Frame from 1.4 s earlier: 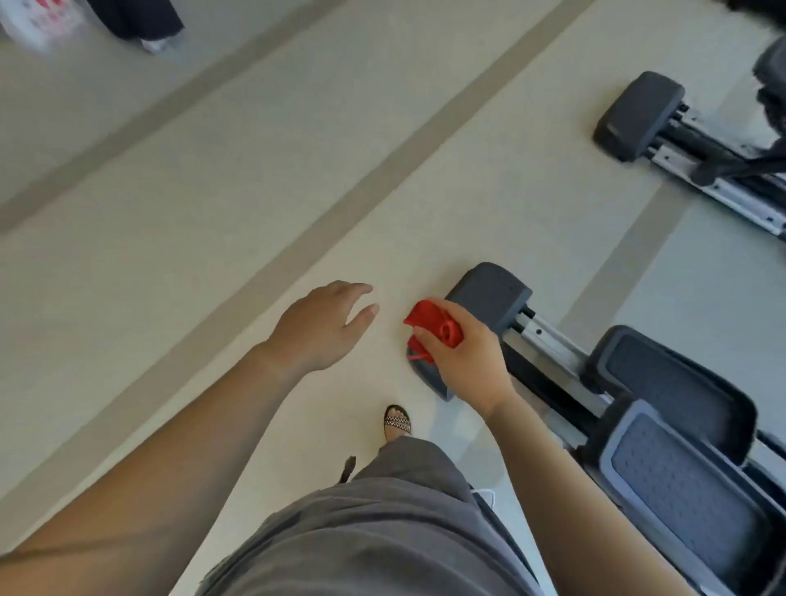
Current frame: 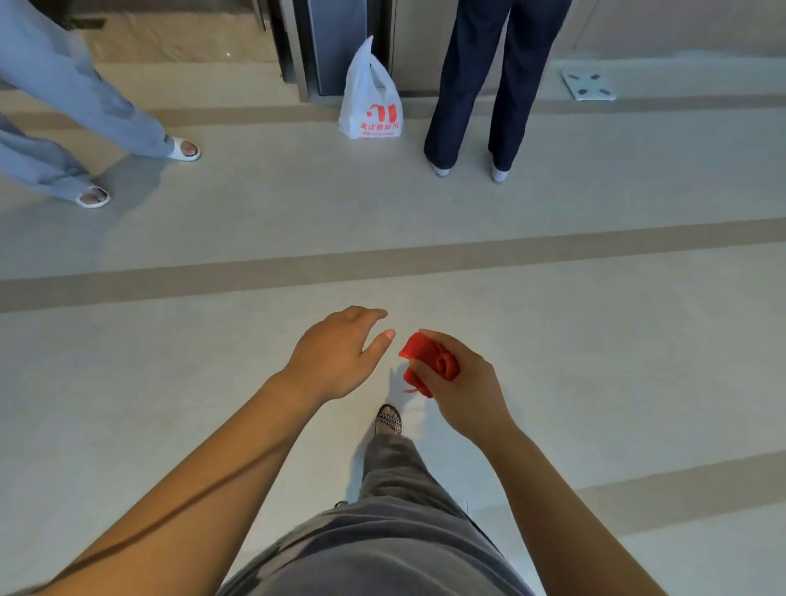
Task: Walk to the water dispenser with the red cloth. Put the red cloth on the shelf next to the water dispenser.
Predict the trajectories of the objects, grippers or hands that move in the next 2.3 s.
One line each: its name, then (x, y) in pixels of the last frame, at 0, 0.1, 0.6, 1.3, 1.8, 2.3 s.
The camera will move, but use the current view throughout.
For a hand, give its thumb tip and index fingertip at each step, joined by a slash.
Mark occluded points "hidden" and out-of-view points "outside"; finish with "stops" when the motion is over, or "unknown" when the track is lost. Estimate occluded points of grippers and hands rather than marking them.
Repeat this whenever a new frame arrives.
red cloth: (429, 362) (434, 285) (354, 64) outside outside outside
left hand: (391, 329)/(389, 305) (398, 258)/(395, 244) (327, 45)/(325, 48) outside outside outside
right hand: (416, 359)/(417, 336) (422, 283)/(425, 261) (346, 61)/(347, 48) outside outside outside

